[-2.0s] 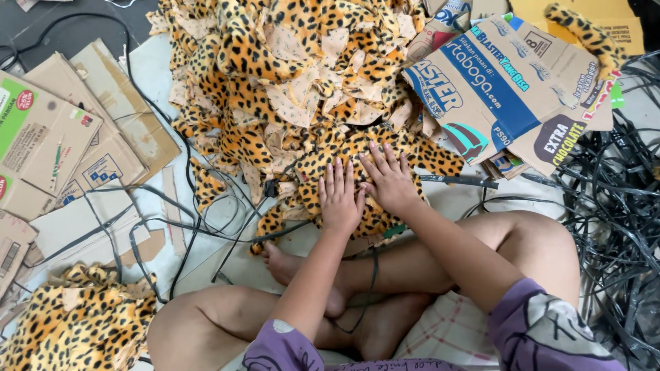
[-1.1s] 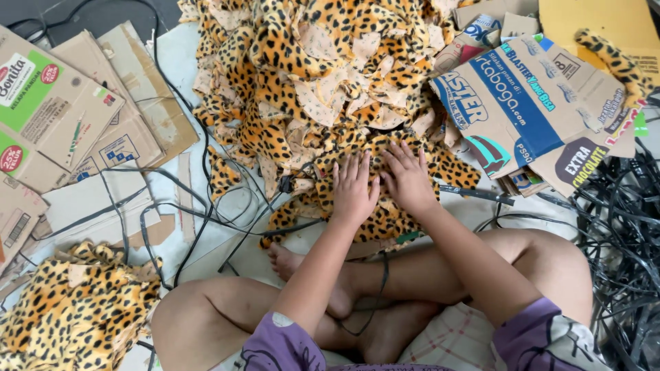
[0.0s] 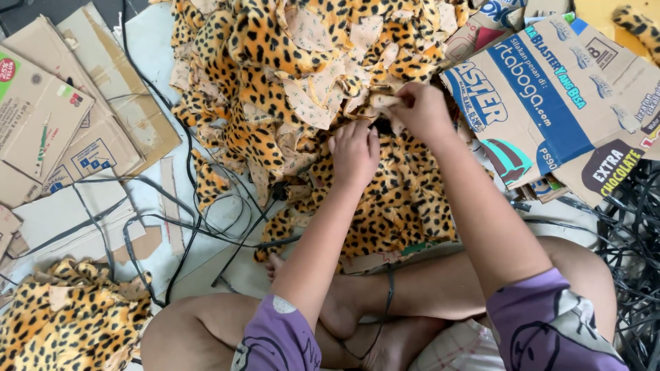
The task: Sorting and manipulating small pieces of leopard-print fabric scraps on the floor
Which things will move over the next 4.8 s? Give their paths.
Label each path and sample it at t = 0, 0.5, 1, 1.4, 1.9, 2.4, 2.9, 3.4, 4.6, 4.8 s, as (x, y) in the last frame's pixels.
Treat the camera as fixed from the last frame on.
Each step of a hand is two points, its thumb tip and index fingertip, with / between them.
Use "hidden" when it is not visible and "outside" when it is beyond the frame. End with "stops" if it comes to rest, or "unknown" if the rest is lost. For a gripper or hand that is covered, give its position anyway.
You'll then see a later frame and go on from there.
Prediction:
small leopard-print fabric scrap: (386, 105) (368, 192) (367, 240) (369, 248) (371, 260) (372, 257) (384, 246) (388, 242) (378, 217) (378, 217)
left hand: (375, 132)/(370, 124) (375, 176)/(345, 169) (351, 253)/(350, 240) (353, 263)/(342, 239) (349, 272)/(347, 271) (348, 276)/(347, 275) (376, 257)/(371, 232) (382, 251)/(375, 223) (375, 222)/(363, 194) (373, 221)/(363, 192)
right hand: (394, 112)/(396, 102) (380, 219)/(384, 201) (387, 219)/(386, 205) (393, 241)/(394, 232) (397, 251)/(393, 239) (400, 252)/(399, 241) (402, 244)/(404, 235) (407, 249)/(407, 236) (374, 215)/(379, 184) (375, 214)/(379, 183)

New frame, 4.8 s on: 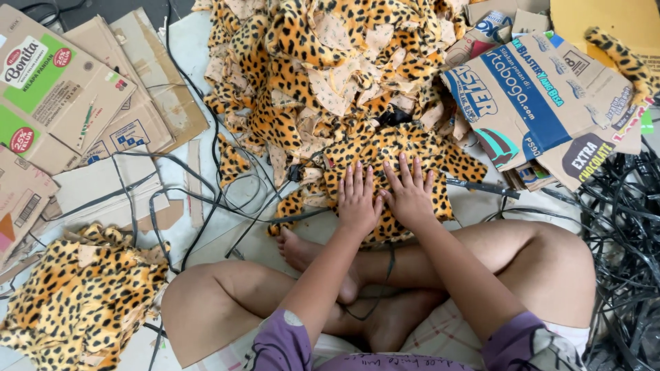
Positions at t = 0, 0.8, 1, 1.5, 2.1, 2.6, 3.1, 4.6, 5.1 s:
small orange leopard-print fabric scrap: hidden (324, 86) (329, 93) (369, 138) (337, 163) (338, 165) (354, 163) hidden hidden
left hand: (379, 195)/(371, 168) (335, 106)/(333, 89) (344, 106)/(340, 101) (368, 141)/(367, 141) (323, 160)/(320, 156) (324, 158)/(325, 150) (366, 175)/(348, 149) (345, 115)/(343, 94) (341, 96)/(341, 89)
right hand: (380, 189)/(385, 162) (351, 134)/(356, 112) (351, 135)/(358, 115) (383, 158)/(381, 152) (338, 187)/(336, 181) (343, 183)/(341, 175) (386, 167)/(398, 142) (357, 117)/(354, 96) (351, 92)/(347, 85)

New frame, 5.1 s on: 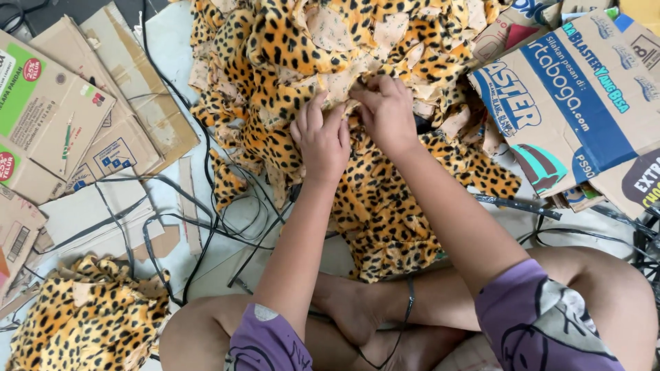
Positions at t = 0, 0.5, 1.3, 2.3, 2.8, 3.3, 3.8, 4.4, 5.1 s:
large leopard-print fabric scrap: (342, 91) (406, 144) (408, 226) (409, 210) (385, 224) (390, 223) (403, 220) (400, 213) (412, 208)
left hand: (345, 117)/(344, 108) (390, 121)/(398, 127) (374, 183)/(377, 180) (394, 174)/(373, 156) (356, 203)/(334, 169) (363, 204)/(363, 164) (374, 203)/(379, 160) (369, 194)/(365, 165) (416, 218)/(402, 185)
right hand: (357, 106)/(351, 98) (430, 147)/(431, 136) (446, 248)/(436, 239) (434, 236)/(419, 212) (417, 260)/(410, 257) (420, 257)/(414, 252) (422, 255)/(420, 252) (422, 247)/(420, 246) (466, 257)/(463, 244)

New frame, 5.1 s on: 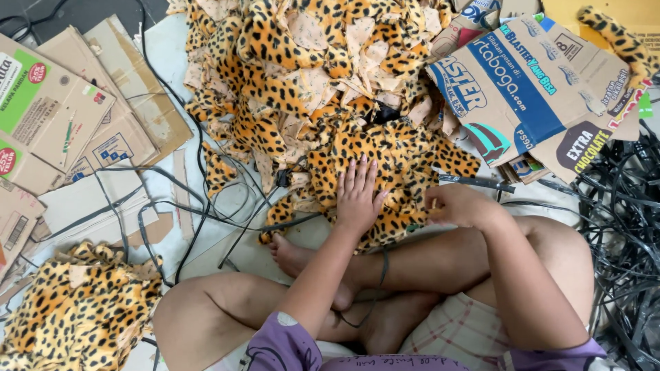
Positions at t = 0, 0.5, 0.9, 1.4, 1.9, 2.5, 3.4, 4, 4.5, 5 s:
left hand: (388, 190)/(375, 162) (413, 250)/(388, 212) (394, 229)/(383, 227) (377, 231)/(360, 236) (379, 224)/(367, 227) (380, 219)/(371, 204) (374, 186)/(365, 158) (372, 186)/(363, 158) (373, 187)/(364, 158) (373, 181)/(367, 154)
right hand: (431, 220)/(429, 211) (433, 186)/(429, 169) (429, 185)/(429, 169) (427, 185)/(429, 170) (428, 186)/(428, 172) (432, 169)/(430, 160) (376, 187)/(375, 156) (376, 186)/(372, 159) (377, 185)/(372, 159) (377, 180)/(373, 155)

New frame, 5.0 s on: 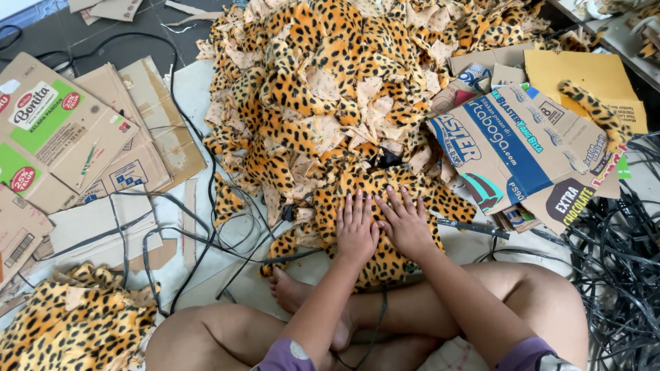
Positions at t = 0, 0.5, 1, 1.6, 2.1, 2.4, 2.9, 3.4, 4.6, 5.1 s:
leopard-print scrap with beige backing: (369, 89) (369, 89) (369, 93) (377, 116) (396, 206) (393, 211) (383, 210) (385, 212) hidden hidden
left hand: (375, 221)/(370, 196) (372, 197)/(368, 168) (348, 143)/(348, 114) (377, 152)/(372, 117) (367, 221)/(362, 210) (358, 241)/(364, 238) (345, 219)/(349, 216) (381, 230)/(379, 203) (403, 211)/(401, 189) (480, 171)/(460, 170)
right hand: (378, 221)/(375, 197) (379, 186)/(375, 165) (362, 123)/(361, 106) (407, 141)/(394, 135) (438, 191)/(427, 183) (434, 203)/(429, 192) (427, 199)/(414, 194) (382, 213)/(389, 191) (415, 198)/(431, 167) (476, 202)/(496, 160)

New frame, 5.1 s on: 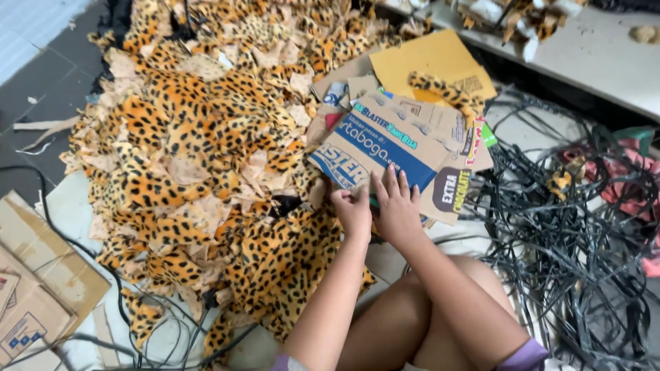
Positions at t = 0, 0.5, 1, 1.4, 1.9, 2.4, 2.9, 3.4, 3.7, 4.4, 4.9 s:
cardboard piece with blue printed stripe: (384, 160) (327, 193) (281, 288) (290, 288) (289, 289) (296, 282) stops
left hand: (365, 188)/(349, 193) (291, 224)/(280, 213) (251, 328)/(225, 313) (255, 339)/(231, 317) (264, 331)/(239, 314) (283, 292)/(264, 271) (284, 293)/(265, 272) (281, 294)/(262, 272) (279, 295)/(260, 272) (277, 294)/(258, 273) (278, 292)/(265, 268)
right hand: (374, 218)/(374, 174) (365, 196)/(380, 166) (317, 273)/(312, 242) (324, 270)/(323, 239) (319, 278)/(321, 245) (284, 282)/(277, 255) stops

